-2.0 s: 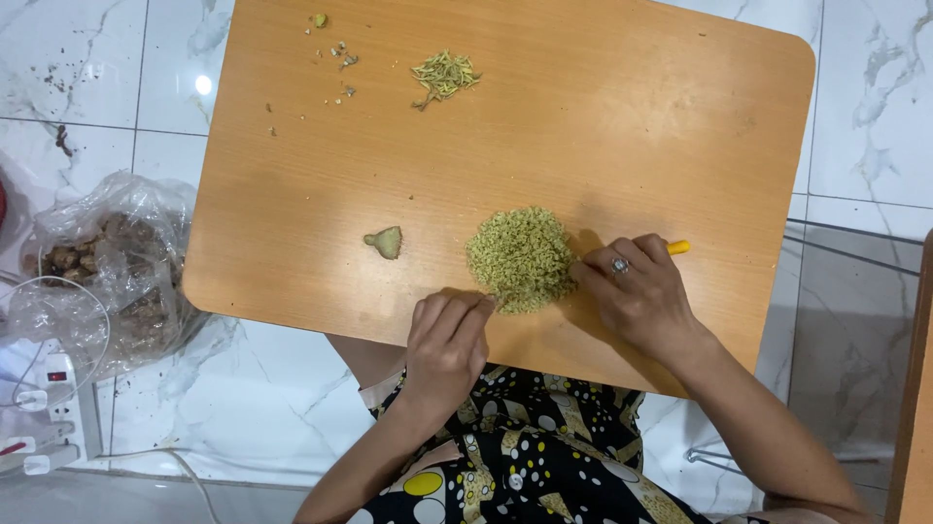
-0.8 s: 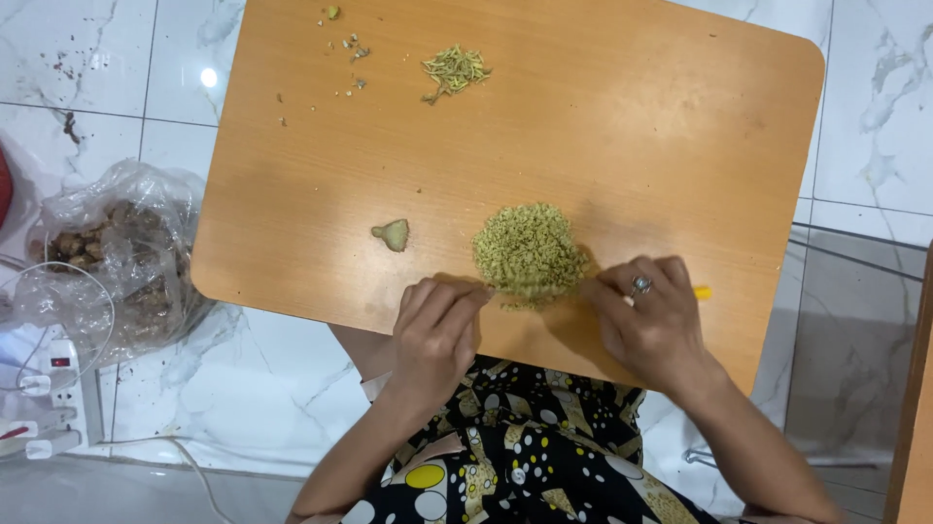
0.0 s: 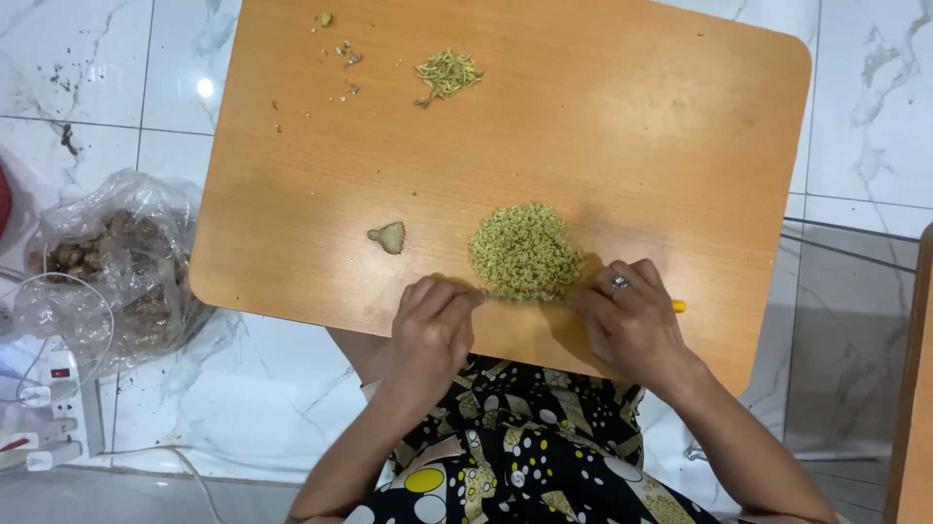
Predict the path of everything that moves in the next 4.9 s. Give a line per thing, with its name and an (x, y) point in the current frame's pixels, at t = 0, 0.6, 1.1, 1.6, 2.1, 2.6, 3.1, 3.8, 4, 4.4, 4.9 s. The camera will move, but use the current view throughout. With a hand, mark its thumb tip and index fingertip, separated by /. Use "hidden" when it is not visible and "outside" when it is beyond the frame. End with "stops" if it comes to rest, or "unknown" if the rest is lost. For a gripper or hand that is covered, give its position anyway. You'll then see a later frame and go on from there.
knife with yellow handle: (580, 301) (582, 289) (582, 291) (583, 279) (582, 281) (559, 242) (550, 238) (567, 231) (614, 250) (620, 286) (613, 289)
pile of minced ginger: (523, 253) (523, 253) (523, 253) (523, 253) (523, 253) (523, 253) (523, 253) (523, 253) (523, 253) (552, 258) (552, 261)
left hand: (468, 294)/(486, 297) (469, 286)/(488, 289) (466, 300)/(485, 303) (475, 294)/(493, 295) (470, 293)/(489, 295) (454, 285)/(472, 285) (451, 286)/(467, 288) (461, 276)/(478, 280) (489, 251)/(513, 251) (576, 205)/(581, 208) (574, 210)/(573, 213)
right hand: (585, 289)/(572, 302) (593, 275)/(574, 289) (593, 281)/(575, 297) (591, 269)/(577, 283) (589, 266)/(573, 284) (565, 230)/(561, 250) (551, 226)/(547, 241) (567, 220)/(562, 236) (621, 240)/(614, 255) (629, 289)/(625, 281) (618, 294)/(607, 282)

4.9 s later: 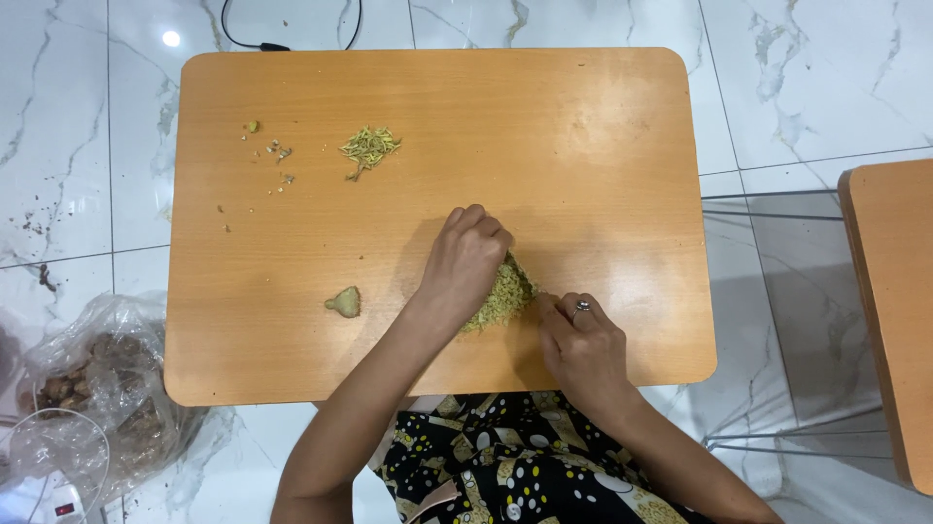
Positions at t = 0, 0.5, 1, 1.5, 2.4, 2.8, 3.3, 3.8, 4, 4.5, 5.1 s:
knife with yellow handle: (548, 306) (573, 295) (568, 306) (505, 302) (499, 298) (502, 301) (504, 301) (501, 301) (502, 295) (500, 309) (505, 330)
pile of minced ginger: (491, 291) (493, 283) (478, 274) (454, 286) (450, 288) (441, 293) stops
left hand: (500, 240)/(500, 243) (495, 237)/(526, 218) (456, 289)/(469, 276) (407, 303)/(415, 291) (409, 289)/(424, 270) (400, 314)/(421, 284) (402, 312)/(420, 293) (409, 312)/(421, 298) (406, 312)/(419, 298) (405, 323)/(416, 309) (406, 356)/(407, 327)
right hand: (549, 310)/(537, 302) (574, 302)/(567, 289) (566, 309)/(562, 291) (507, 303)/(496, 289) (506, 295)/(483, 298) (508, 299)/(497, 311) (505, 295)/(485, 302) (503, 294)/(477, 303) (501, 290)/(483, 304) (504, 301)/(478, 314) (517, 326)/(485, 327)

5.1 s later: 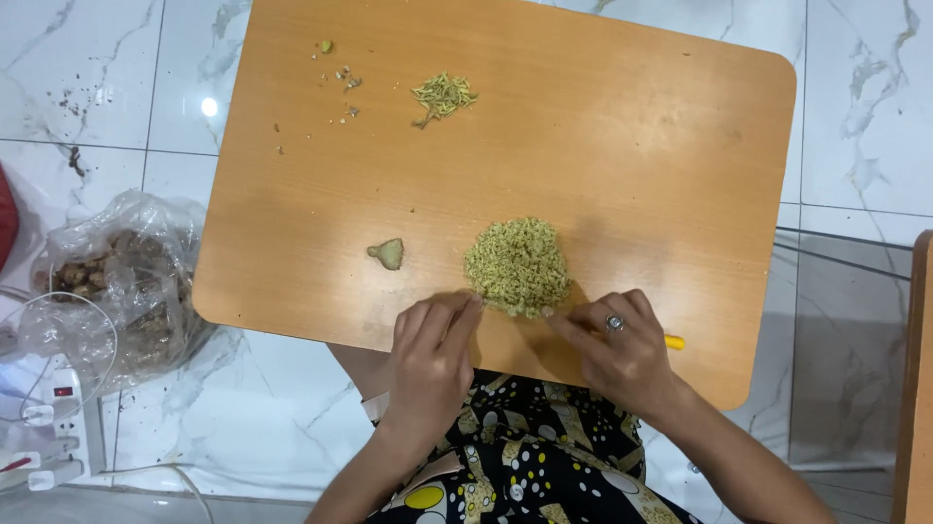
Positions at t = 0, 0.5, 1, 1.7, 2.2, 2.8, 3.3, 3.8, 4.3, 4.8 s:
knife with yellow handle: (574, 320) (574, 309) (572, 286) (575, 276) (574, 282) (573, 284) (596, 309) (600, 285) (579, 262) (568, 245)
left hand: (470, 324)/(479, 296) (473, 306)/(484, 287) (468, 287)/(482, 274) (461, 287)/(481, 269) (467, 292)/(483, 277) (464, 310)/(477, 283) (490, 346)/(504, 317) (500, 324)/(511, 309) (482, 306)/(491, 289) (469, 287)/(483, 277)
right hand: (580, 319)/(550, 313) (577, 309)/(554, 303) (576, 279)/(543, 286) (586, 268)/(544, 275) (577, 274)/(540, 281) (560, 293)/(544, 282) (600, 317)/(580, 313) (583, 293)/(584, 284) (570, 273)/(562, 262) (564, 237)/(559, 256)

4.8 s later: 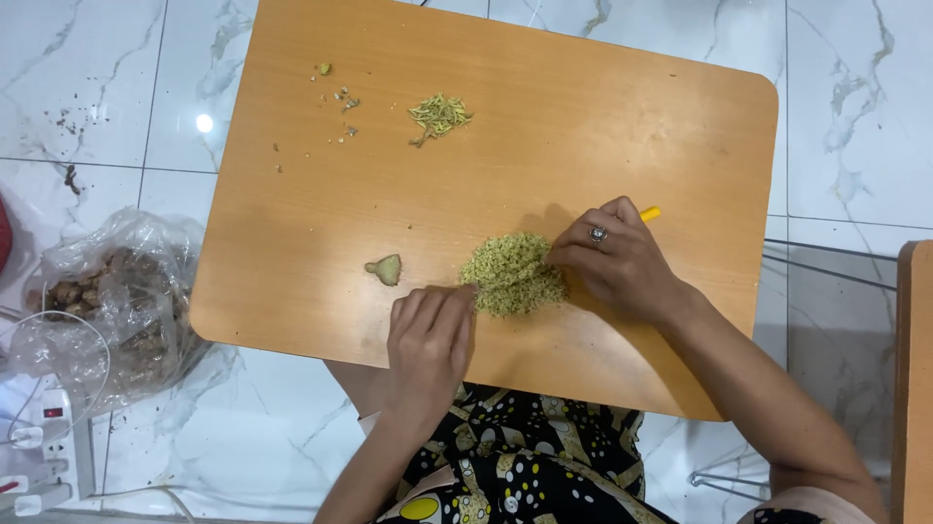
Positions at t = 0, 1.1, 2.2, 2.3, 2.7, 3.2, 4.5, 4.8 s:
knife with yellow handle: (563, 255) (550, 248) (555, 307) (555, 308) (557, 315) (546, 315) stops
left hand: (465, 297)/(479, 287) (455, 294)/(473, 291) (472, 236)/(486, 243) (474, 240)/(485, 244) (465, 245)/(477, 254) (466, 243)/(476, 251) stops
right hand: (558, 247)/(554, 266) (548, 238)/(538, 257) (560, 298)/(541, 299) (559, 298)/(538, 300) (557, 305)/(538, 308) (555, 304)/(529, 298) stops

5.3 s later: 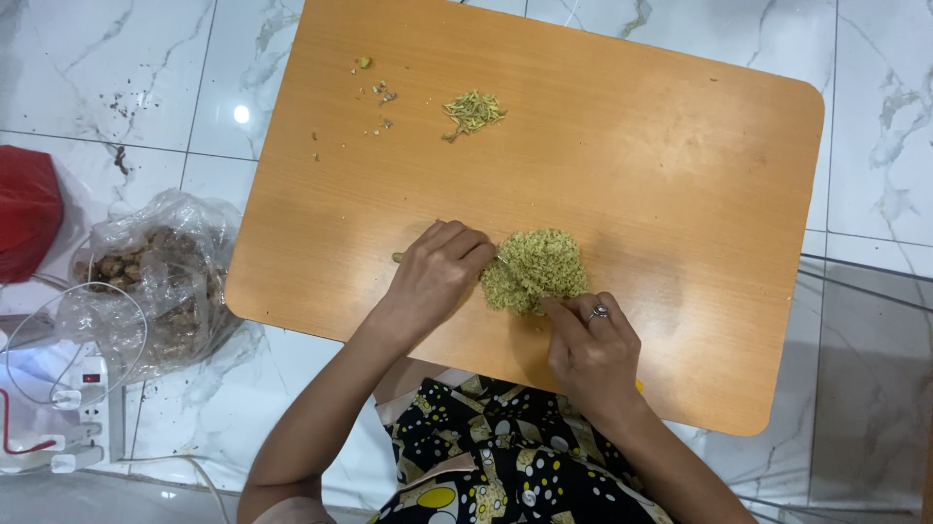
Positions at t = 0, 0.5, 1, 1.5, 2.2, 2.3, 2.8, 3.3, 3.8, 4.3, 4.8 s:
knife with yellow handle: (561, 316) (569, 318) (556, 321) (563, 327) (568, 335) (558, 340) (554, 333) (576, 329) (584, 319) (575, 314) (571, 322)
left hand: (478, 248)/(485, 257) (484, 248)/(489, 255) (477, 253)/(485, 256) (479, 261)/(488, 266) (482, 272)/(491, 269) (476, 280)/(484, 277) (473, 272)/(486, 269) (496, 255)/(510, 252) (488, 254)/(511, 246) (500, 257)/(505, 258) (497, 268)/(500, 266)
right hand: (570, 306)/(543, 301) (580, 310)/(551, 301) (555, 315)/(539, 303) (569, 331)/(549, 318) (574, 341)/(551, 323) (565, 349)/(542, 329) (556, 333)/(537, 322) (585, 325)/(564, 307) (593, 324)/(570, 305) (589, 308)/(559, 303) (579, 314)/(554, 311)

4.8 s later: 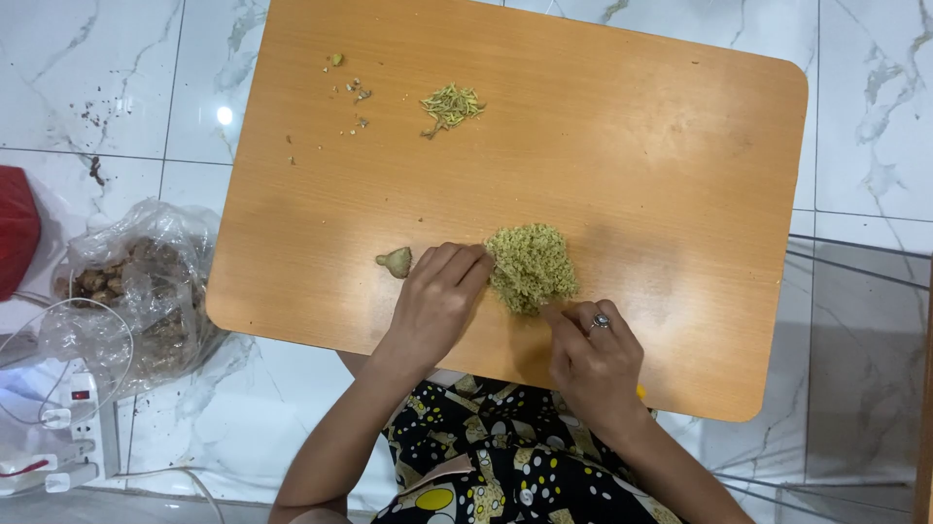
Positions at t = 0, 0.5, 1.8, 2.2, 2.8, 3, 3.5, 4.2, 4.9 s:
knife with yellow handle: (561, 320) (561, 327) (539, 340) (557, 337) (536, 349) (536, 349) (560, 337) stops
left hand: (487, 267)/(489, 265) (477, 280)/(484, 280) (451, 293)/(461, 283) (469, 294)/(483, 280) (449, 307)/(461, 299) (450, 306)/(461, 295) (471, 286)/(485, 275) (468, 293)/(478, 279) (469, 296)/(482, 276)
right hand: (570, 312)/(544, 309) (576, 325)/(542, 323) (548, 345)/(519, 326) (567, 348)/(540, 325) (547, 359)/(520, 340) (548, 353)/(521, 336) (569, 347)/(541, 326) stops

